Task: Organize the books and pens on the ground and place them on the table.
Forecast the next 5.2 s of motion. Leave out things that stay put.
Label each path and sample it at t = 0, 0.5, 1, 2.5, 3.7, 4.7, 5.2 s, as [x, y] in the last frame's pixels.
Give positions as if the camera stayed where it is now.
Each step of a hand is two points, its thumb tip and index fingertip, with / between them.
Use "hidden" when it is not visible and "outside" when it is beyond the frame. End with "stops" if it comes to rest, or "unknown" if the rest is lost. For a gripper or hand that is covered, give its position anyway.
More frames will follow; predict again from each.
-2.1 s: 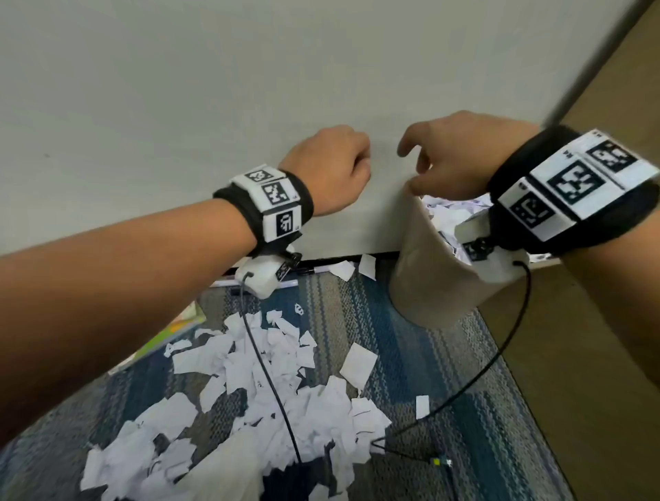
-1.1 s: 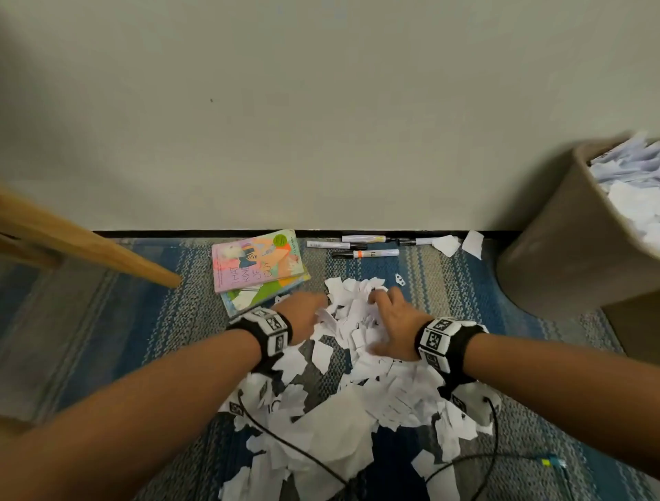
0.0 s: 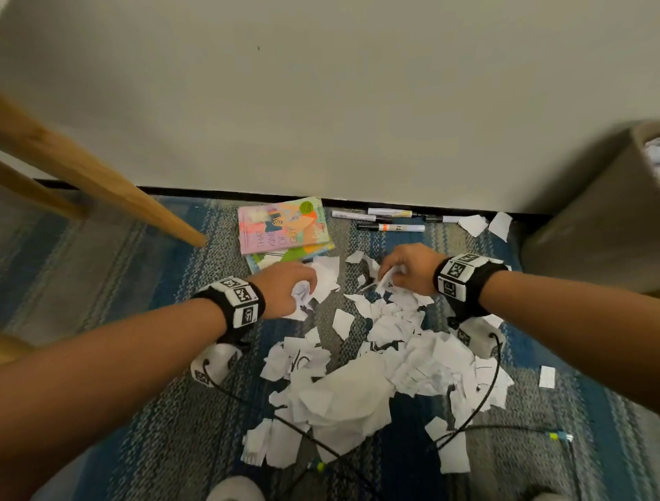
pile of torn white paper scraps: [371, 356] [388, 354] [387, 349] [389, 355] stops
left hand: [290, 298]/[308, 292] [332, 274]/[334, 272] [364, 263]/[354, 260] outside [654, 80]/outside [385, 258]/[398, 254] [366, 250]/[371, 260]
right hand: [393, 279]/[380, 279] [441, 334]/[439, 323] [461, 350]/[437, 333] outside outside [479, 221]/[489, 227] [475, 244]/[469, 239]

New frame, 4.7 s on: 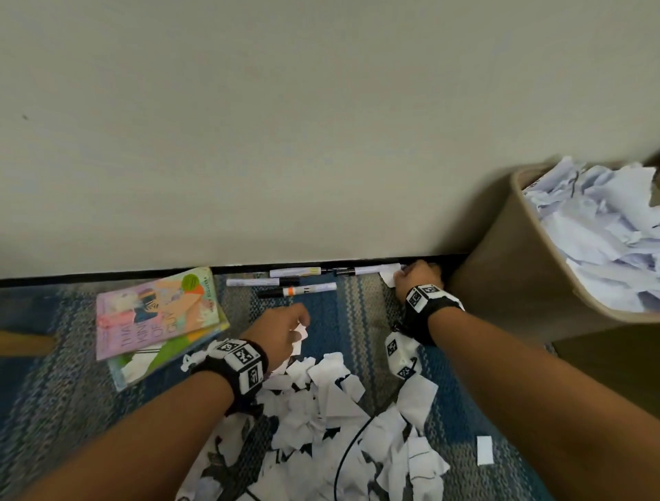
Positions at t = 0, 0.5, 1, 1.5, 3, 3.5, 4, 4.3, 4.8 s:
white marker with black cap: [369, 270] [341, 277] [326, 287] [334, 282] [343, 270] stops
left hand: [292, 331]/[307, 324] [264, 328]/[268, 343] [218, 352]/[229, 342] [261, 362]/[259, 351] [194, 358]/[198, 330] [205, 360]/[212, 349] [198, 365]/[174, 389] [192, 379]/[205, 364] [219, 367]/[234, 359]
right hand: [396, 269]/[408, 272] [393, 297]/[388, 290] [366, 327]/[357, 322] [352, 315]/[358, 308] [279, 317]/[288, 309] [285, 310]/[284, 316] [257, 364]/[267, 339] [274, 336]/[277, 336] [336, 351]/[351, 348]

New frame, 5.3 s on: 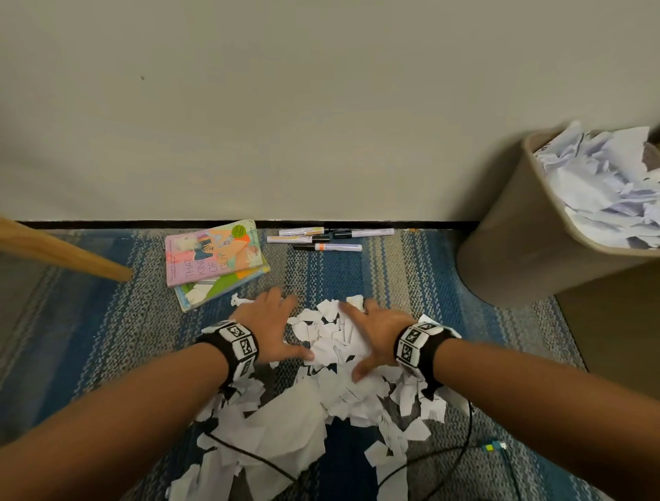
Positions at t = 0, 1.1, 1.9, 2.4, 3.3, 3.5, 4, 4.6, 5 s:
pile of torn white paper scraps: [325, 372] [342, 378] [380, 371] [380, 371] [380, 371] [380, 371] [362, 372] [353, 406] [313, 399]
left hand: [314, 354]/[294, 304] [330, 340]/[326, 318] [365, 230]/[382, 233] [619, 177]/[653, 124] [625, 119]/outside [579, 94]/[603, 58] [365, 313]/[358, 282] [358, 391]/[376, 369] [310, 318]/[330, 321]
right hand: [352, 379]/[341, 301] [370, 406]/[379, 346] [470, 227]/[483, 218] [636, 184]/[648, 143] outside [571, 120]/[591, 108] [407, 374]/[411, 313] [409, 446]/[377, 357] [412, 340]/[403, 336]

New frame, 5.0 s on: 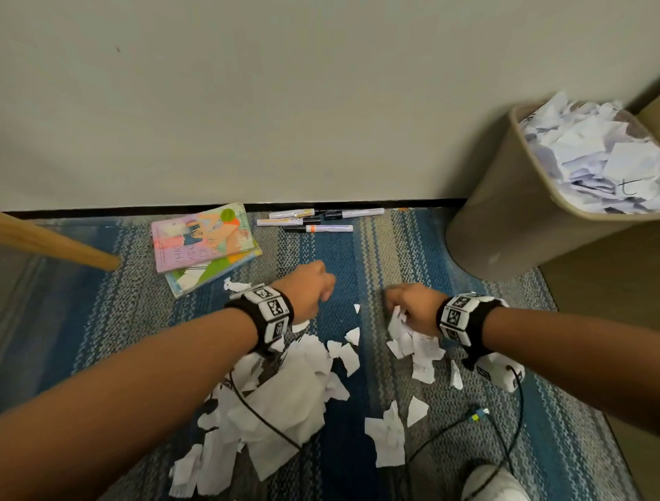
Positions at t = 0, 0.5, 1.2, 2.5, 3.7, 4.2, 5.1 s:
pile of torn white paper scraps: [309, 377] [295, 380] [299, 348] [303, 386] [310, 355] [295, 358] [280, 362]
left hand: [304, 298]/[323, 300] [309, 365]/[289, 334] [278, 302]/[283, 292] [255, 421]/[263, 390] [205, 350]/[211, 346] [185, 383]/[190, 381] [153, 414]/[169, 383]
right hand: [405, 315]/[396, 312] [370, 307]/[373, 315] [353, 316]/[346, 313] [303, 320]/[289, 302] [258, 295]/[259, 284] [277, 378]/[275, 372] [264, 323]/[230, 322]

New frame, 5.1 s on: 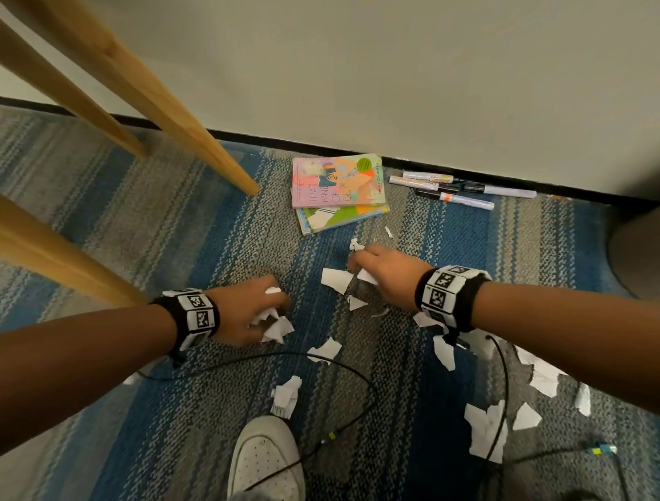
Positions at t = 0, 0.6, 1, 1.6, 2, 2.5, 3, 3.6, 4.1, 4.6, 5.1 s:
pile of torn white paper scraps: [361, 320] [377, 333] [438, 333] stops
left hand: [273, 330]/[288, 308] [293, 365]/[326, 336] [367, 299]/[377, 294] outside outside outside outside outside outside outside [408, 270]/[389, 242]
right hand: [383, 280]/[352, 270] [354, 277]/[350, 261] [470, 195]/[468, 176] outside outside outside outside outside outside outside [530, 287]/[547, 247]

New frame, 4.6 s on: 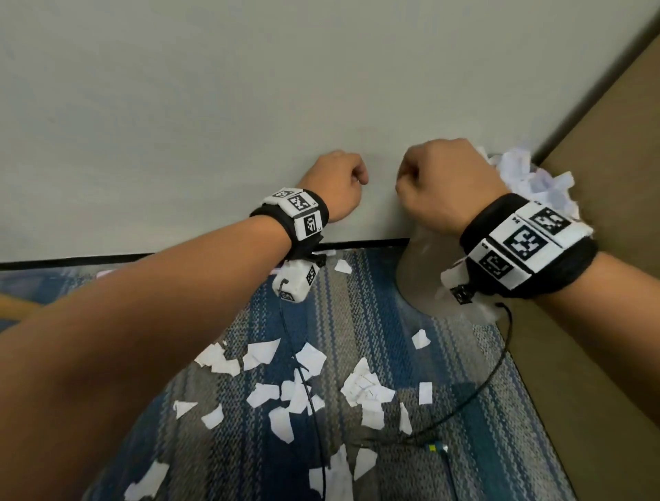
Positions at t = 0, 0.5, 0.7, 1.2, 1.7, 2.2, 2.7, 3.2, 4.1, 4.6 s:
pile of torn white paper scraps: [309, 390] [309, 390] [309, 390] [282, 384] [287, 383] [287, 383] [282, 385] [282, 388] [293, 390] [302, 380]
left hand: [347, 179]/[363, 182] [229, 354]/[215, 330] [229, 362]/[209, 330] [248, 349]/[239, 314] [211, 371]/[196, 342] [218, 378]/[195, 352] [259, 391]/[226, 380] outside [227, 452]/[209, 363] [293, 404]/[280, 339]
right hand: [404, 174]/[405, 181] [343, 333]/[351, 293] [335, 295]/[351, 260] [267, 387]/[273, 341] [383, 372]/[404, 333] [381, 362]/[402, 326] [309, 404]/[327, 356] [382, 468]/[405, 467] [345, 413]/[340, 384] [293, 406]/[339, 351]

